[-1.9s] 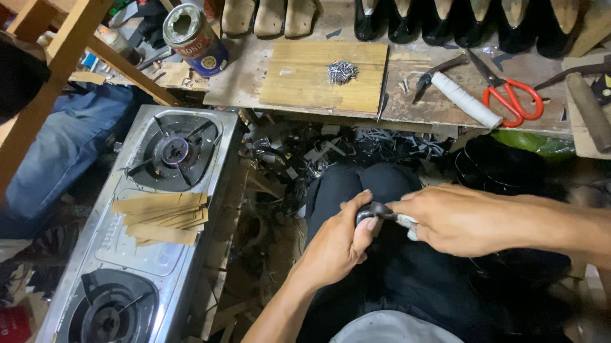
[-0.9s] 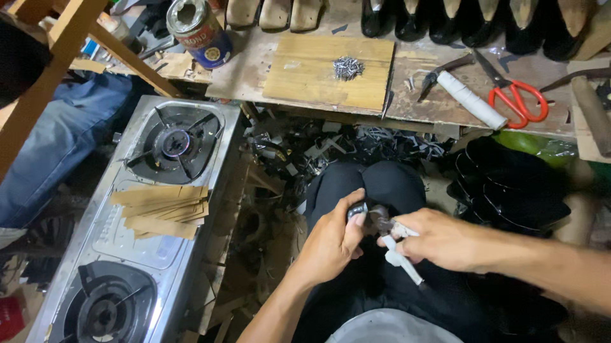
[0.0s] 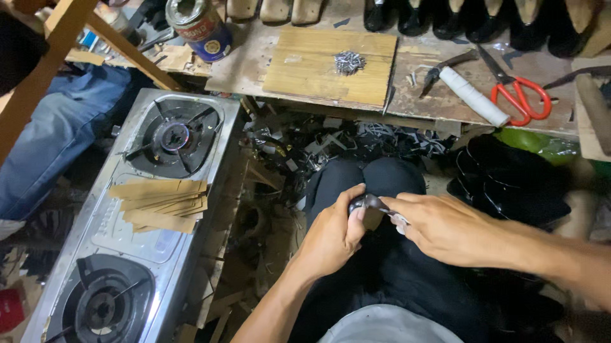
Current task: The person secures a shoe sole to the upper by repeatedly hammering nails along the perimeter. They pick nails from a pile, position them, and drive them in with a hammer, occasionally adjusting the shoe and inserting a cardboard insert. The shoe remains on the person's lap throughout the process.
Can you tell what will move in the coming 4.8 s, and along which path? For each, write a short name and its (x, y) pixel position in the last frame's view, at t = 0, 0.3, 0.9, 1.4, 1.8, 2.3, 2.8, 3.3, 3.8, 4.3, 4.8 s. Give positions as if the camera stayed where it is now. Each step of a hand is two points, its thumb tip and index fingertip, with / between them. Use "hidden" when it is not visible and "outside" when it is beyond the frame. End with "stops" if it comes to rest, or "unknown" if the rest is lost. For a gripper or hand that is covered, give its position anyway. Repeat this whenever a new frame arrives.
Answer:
black shoe on wooden last: (365, 212) (360, 209) (366, 208) (365, 215) (369, 222) (377, 219) (374, 224) (373, 224) (370, 225) (370, 224) (368, 230)
pincers with white-wrapped handles: (395, 216) (386, 210) (382, 218) (382, 228) (386, 241) (389, 249) (384, 262) (376, 269) (373, 274) (386, 277) (380, 288)
left hand: (361, 212)/(361, 189) (356, 212)/(362, 186) (352, 202)/(361, 187) (356, 210)/(360, 193) (362, 221)/(362, 201) (369, 227)/(366, 209) (367, 237)/(361, 224) (364, 241)/(357, 229) (359, 245)/(354, 231) (362, 256)/(359, 237) (355, 254)/(350, 240)
right hand: (404, 233)/(375, 201) (402, 219)/(382, 185) (400, 225)/(382, 193) (398, 236)/(386, 203) (397, 260)/(378, 218) (397, 263)/(386, 226) (391, 272)/(382, 235) (385, 281)/(380, 243) (376, 282)/(375, 247) (387, 281)/(384, 269) (376, 292)/(372, 299)

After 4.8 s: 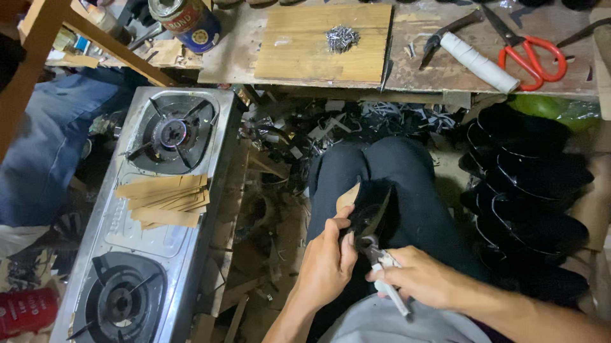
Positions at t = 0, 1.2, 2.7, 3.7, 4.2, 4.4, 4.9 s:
black shoe on wooden last: (363, 212) (350, 181) (367, 182) (364, 191) (366, 187) (365, 187) (371, 185)
pincers with white-wrapped handles: (384, 270) (398, 228) (384, 262) stops
hammer with white-wrapped handle: (471, 58) (471, 58) (481, 171) (414, 164) (464, 142) (415, 146) (471, 166)
left hand: (350, 238)/(344, 223) (315, 174)/(323, 179) (369, 115)/(384, 134) (361, 111)/(384, 141) (356, 110)/(383, 138) (354, 108)/(382, 135) (363, 109)/(388, 138)
right hand: (376, 275)/(373, 282) (363, 204)/(355, 195) (449, 158)/(441, 161) (410, 182)/(411, 168) (435, 135)/(447, 120) (406, 160)/(416, 142) (447, 155)/(442, 167)

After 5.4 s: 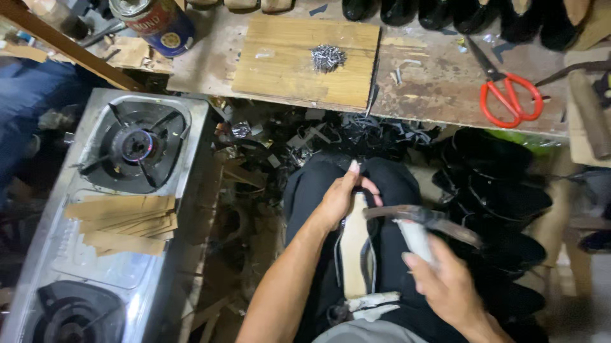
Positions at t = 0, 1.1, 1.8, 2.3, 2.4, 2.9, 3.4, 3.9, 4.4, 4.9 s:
black shoe on wooden last: (356, 248) (336, 265) (357, 283) (353, 272) (349, 263) (325, 249) (379, 258) (370, 268) (374, 302) (369, 281)
pincers with white-wrapped handles: (367, 306) (367, 306) (367, 306) (367, 306) (367, 306) (414, 315) (409, 337) stops
hammer with white-wrapped handle: (416, 240) (417, 260) (437, 171) (457, 106) (456, 117) stops
left hand: (353, 163)/(375, 192) (307, 203)/(340, 222) (340, 223)/(369, 245) (334, 218)/(359, 221) (325, 213)/(350, 210) (286, 193)/(316, 191) (313, 195)/(350, 183) (306, 203)/(355, 203) (353, 229)/(369, 227) (373, 287)/(369, 230)
right hand: (405, 262)/(408, 242) (409, 276)/(406, 247) (439, 208)/(447, 186) (439, 158)/(440, 133) (396, 243)/(401, 230) (433, 314)/(426, 305) (413, 303)/(409, 254) (391, 323)/(408, 295) outside/(396, 317) (375, 275)/(387, 228)

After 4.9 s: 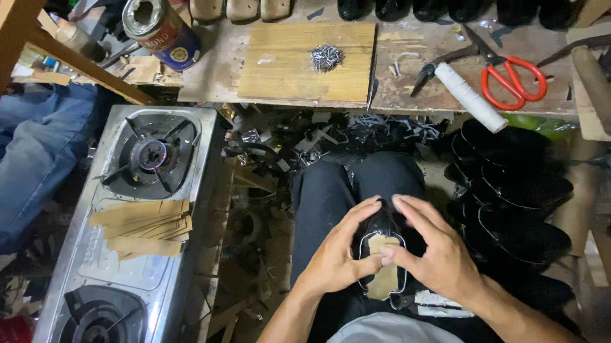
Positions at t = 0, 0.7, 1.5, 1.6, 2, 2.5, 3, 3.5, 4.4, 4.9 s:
black shoe on wooden last: (382, 255) (389, 257) (379, 256) (379, 255) (377, 250) (361, 242) (377, 254) (393, 262) (400, 267) (404, 270)
pincers with white-wrapped handles: (432, 304) (432, 304) (432, 304) (432, 304) (432, 304) (415, 297) (434, 271) (459, 281) (437, 262) (438, 242)
left hand: (386, 261)/(379, 205) (397, 253)/(389, 196) (384, 256)/(370, 189) (385, 252)/(372, 194) (374, 240)/(368, 195) (355, 198)/(351, 171) (372, 216)/(365, 187) (400, 258)/(390, 215) (398, 246)/(384, 198) (407, 248)/(393, 198)
right hand: (388, 250)/(396, 202) (407, 218)/(404, 206) (387, 244)/(379, 204) (386, 242)/(380, 205) (381, 232)/(377, 201) (413, 316)/(414, 280) (439, 285)/(427, 268) (444, 279)/(440, 294) (444, 281)/(424, 234) (454, 258)/(441, 217)

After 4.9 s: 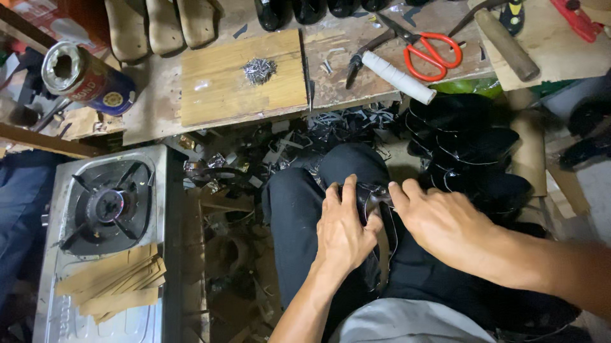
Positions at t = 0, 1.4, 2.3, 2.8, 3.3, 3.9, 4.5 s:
black shoe on wooden last: (376, 238) (318, 209) (343, 218) (342, 229) (354, 226) (367, 202) (324, 180)
pincers with white-wrapped handles: (390, 199) (232, 42) (353, 194) (349, 202) (369, 210) (407, 205) (356, 211)
left hand: (373, 217)/(350, 175) (297, 181)/(296, 157) (334, 197)/(316, 163) (332, 200)/(315, 171) (340, 203)/(333, 174) (370, 243)/(342, 201) (315, 193)/(304, 169)
right hand: (417, 214)/(397, 180) (267, 50)/(263, 35) (367, 207)/(364, 210) (355, 211)/(348, 204) (369, 220)/(372, 221) (413, 207)/(405, 201) (362, 219)/(352, 218)

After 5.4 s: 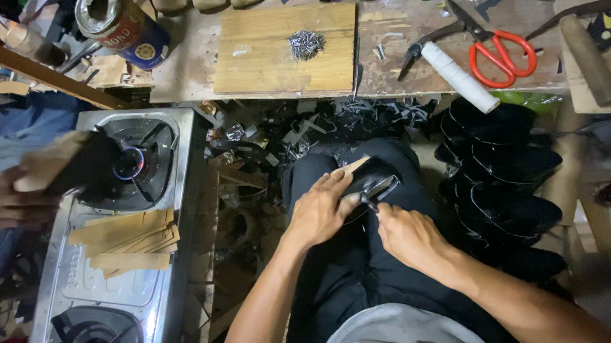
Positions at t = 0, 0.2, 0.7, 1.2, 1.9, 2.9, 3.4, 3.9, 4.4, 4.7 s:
pincers with white-wrapped handles: (374, 207) (384, 213) (398, 197) (410, 192) (379, 242) (354, 222) (362, 218) (375, 210) (358, 216) (354, 218)
left hand: (356, 199)/(349, 173) (364, 197)/(358, 172) (364, 190)/(359, 165) (357, 181)/(352, 154) (313, 210)/(315, 188) (331, 205)/(331, 183) (340, 204)/(337, 185) (333, 207)/(332, 182) (326, 222)/(328, 181) (324, 221)/(324, 177)
right hand: (384, 222)/(387, 211) (391, 225)/(384, 204) (398, 206)/(395, 188) (392, 192)/(397, 182) (375, 243)/(368, 245) (359, 229)/(351, 210) (366, 226)/(363, 208) (374, 218)/(385, 220) (363, 224)/(372, 221) (358, 226)/(370, 224)

